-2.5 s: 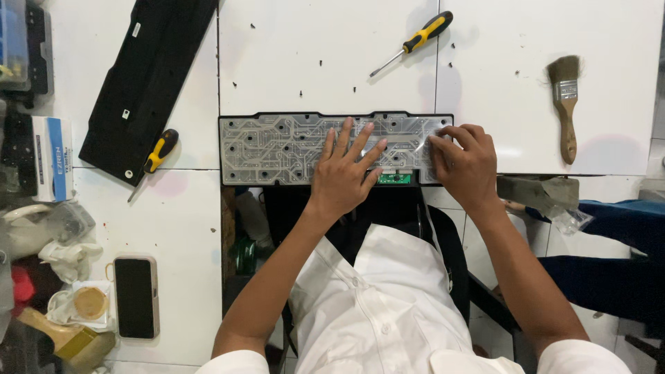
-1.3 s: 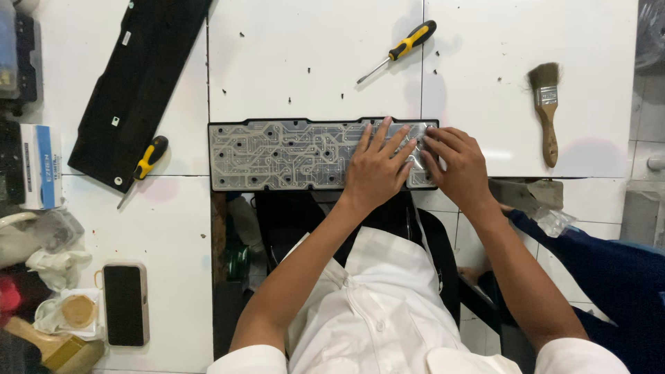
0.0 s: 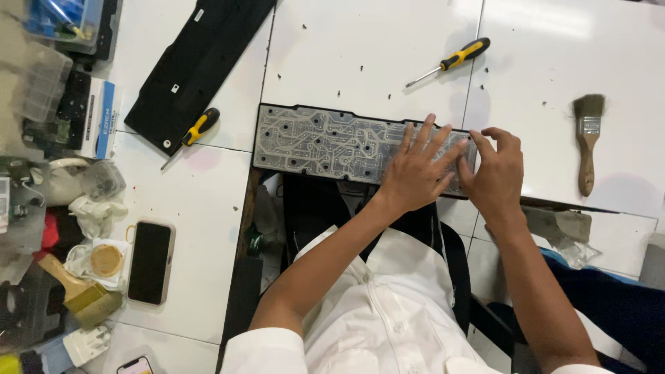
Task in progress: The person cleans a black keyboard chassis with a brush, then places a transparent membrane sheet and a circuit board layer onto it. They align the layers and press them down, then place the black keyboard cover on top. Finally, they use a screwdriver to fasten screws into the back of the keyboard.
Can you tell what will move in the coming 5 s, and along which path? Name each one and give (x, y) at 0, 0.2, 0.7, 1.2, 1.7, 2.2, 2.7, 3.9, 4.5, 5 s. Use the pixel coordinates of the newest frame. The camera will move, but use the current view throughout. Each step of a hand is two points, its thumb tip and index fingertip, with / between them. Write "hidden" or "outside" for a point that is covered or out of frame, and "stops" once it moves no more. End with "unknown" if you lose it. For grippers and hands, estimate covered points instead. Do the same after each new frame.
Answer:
left hand: (448, 172)/(461, 139) (362, 135)/(365, 106) (307, 131)/(309, 101) (319, 144)/(314, 132) (318, 145)/(312, 125) (316, 144)/(307, 117) (271, 135)/(268, 120) (277, 142)/(263, 111) (277, 141)/(260, 109) (285, 153)/(282, 150)
right hand: (459, 155)/(472, 134) (403, 150)/(413, 115) (332, 167)/(327, 132) (331, 169)/(332, 137) (333, 167)/(336, 136) (322, 156)/(329, 127) (304, 163)/(297, 134) (292, 157)/(290, 130) (292, 158)/(291, 131) (294, 156)/(288, 125)

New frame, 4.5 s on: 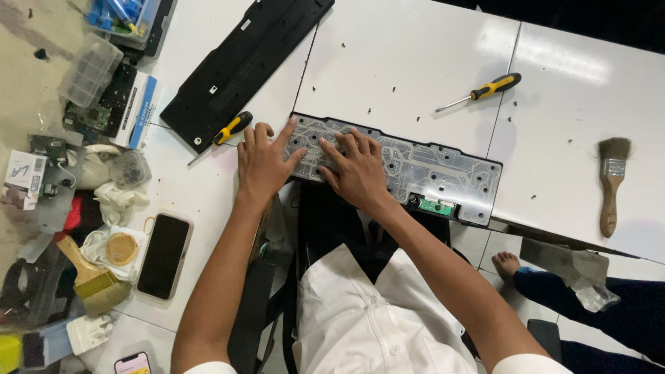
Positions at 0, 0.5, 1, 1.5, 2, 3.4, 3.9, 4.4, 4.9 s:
left hand: (306, 152)/(294, 120) (314, 164)/(310, 162) (314, 161)/(318, 143) (311, 151)/(313, 135) (304, 132)/(301, 117) (419, 173)/(423, 137) (419, 174)/(424, 139) (421, 172)/(431, 145) (440, 191)/(443, 182)
right hand: (319, 171)/(321, 144) (321, 168)/(320, 139) (321, 167)/(320, 141) (360, 165)/(359, 137) (375, 169)/(377, 149) (429, 177)/(442, 144) (455, 161)/(467, 127) (445, 165)/(459, 133) (454, 174)/(456, 164)

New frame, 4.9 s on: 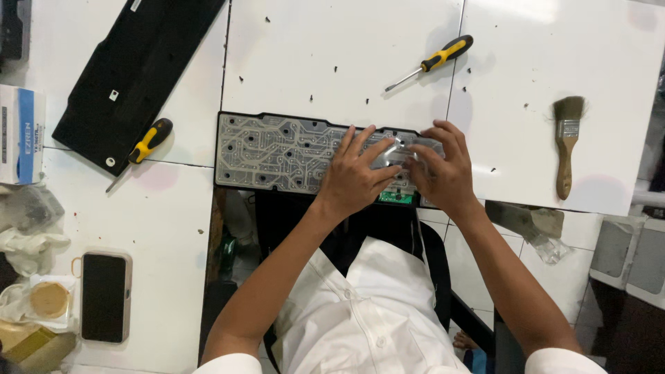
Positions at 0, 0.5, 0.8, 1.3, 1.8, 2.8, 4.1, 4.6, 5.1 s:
left hand: (396, 177)/(398, 166) (397, 192)/(398, 166) (387, 191)/(403, 135) (389, 193)/(414, 127) (392, 190)/(388, 163) (347, 167)/(352, 149) (359, 168)/(364, 157) (376, 170)/(383, 136) (379, 170)/(387, 134)
right hand: (409, 155)/(409, 145) (404, 171)/(406, 165) (403, 196)/(412, 129) (409, 198)/(414, 132) (397, 200)/(412, 157) (393, 194)/(413, 155) (388, 177)/(399, 152) (376, 178)/(392, 137) (413, 163)/(426, 124)

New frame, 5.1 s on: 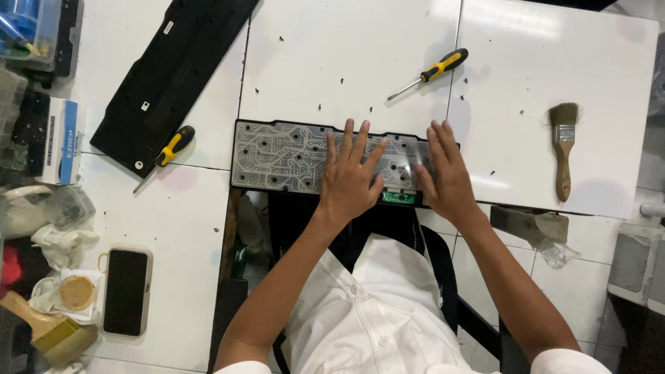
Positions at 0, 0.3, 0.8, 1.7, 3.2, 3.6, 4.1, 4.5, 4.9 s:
left hand: (383, 174)/(389, 139) (412, 178)/(420, 157) (440, 180)/(448, 162) (441, 192)/(449, 161) stops
right hand: (414, 166)/(425, 129) (447, 162)/(451, 140) (450, 169)/(458, 153) (450, 186)/(453, 155) (450, 196)/(459, 176) (450, 196)/(452, 177) (451, 175)/(458, 158) (450, 174)/(455, 150) (448, 174)/(452, 151)

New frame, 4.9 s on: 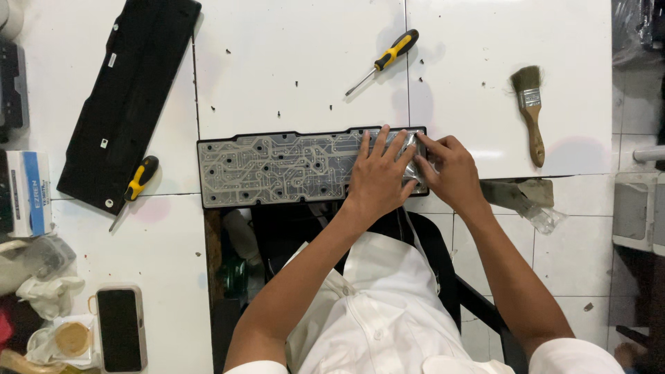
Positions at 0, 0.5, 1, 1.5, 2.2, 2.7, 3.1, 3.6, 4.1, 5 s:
black keyboard back cover: (129, 106) (129, 106) (129, 106) (129, 106) (129, 106) (129, 106) (129, 106) (126, 105) (115, 103) (239, 117)
left hand: (413, 185)/(413, 148) (397, 171)/(400, 150) (395, 168)/(394, 153) (400, 166)/(394, 152) (349, 173)/(338, 139) (312, 147)/(294, 112) (174, 112)/(95, 77) (159, 122)/(80, 86) (150, 120)/(58, 72) (252, 175)/(224, 75)

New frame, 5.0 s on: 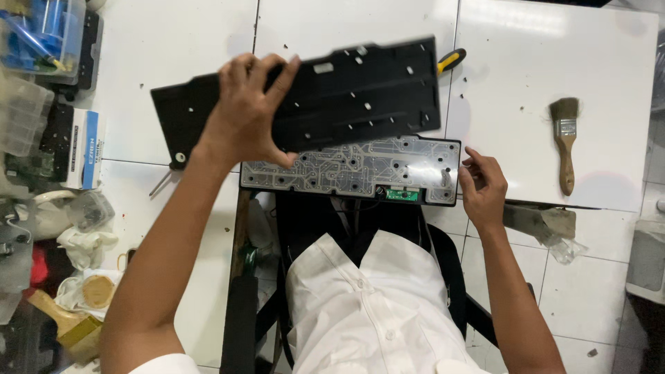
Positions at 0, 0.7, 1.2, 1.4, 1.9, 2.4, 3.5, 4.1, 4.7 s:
black keyboard back cover: (297, 102) (353, 168) (351, 165) (351, 166) (351, 166) (352, 164) (348, 163) stops
left hand: (296, 159)/(295, 60) (333, 205)/(369, 139) (335, 202)/(367, 138) (334, 201)/(366, 138) (335, 204)/(367, 141) (337, 204)/(360, 140) (359, 166)/(363, 132) (277, 136)/(281, 121) (268, 129)/(244, 109)
right hand: (464, 169)/(466, 150) (473, 164)/(471, 150) (468, 164)/(467, 152) (469, 164)/(467, 151) (460, 167)/(464, 153) (457, 167)/(463, 152) (406, 152)/(413, 131) (407, 151)/(413, 134) (412, 153)/(420, 132)

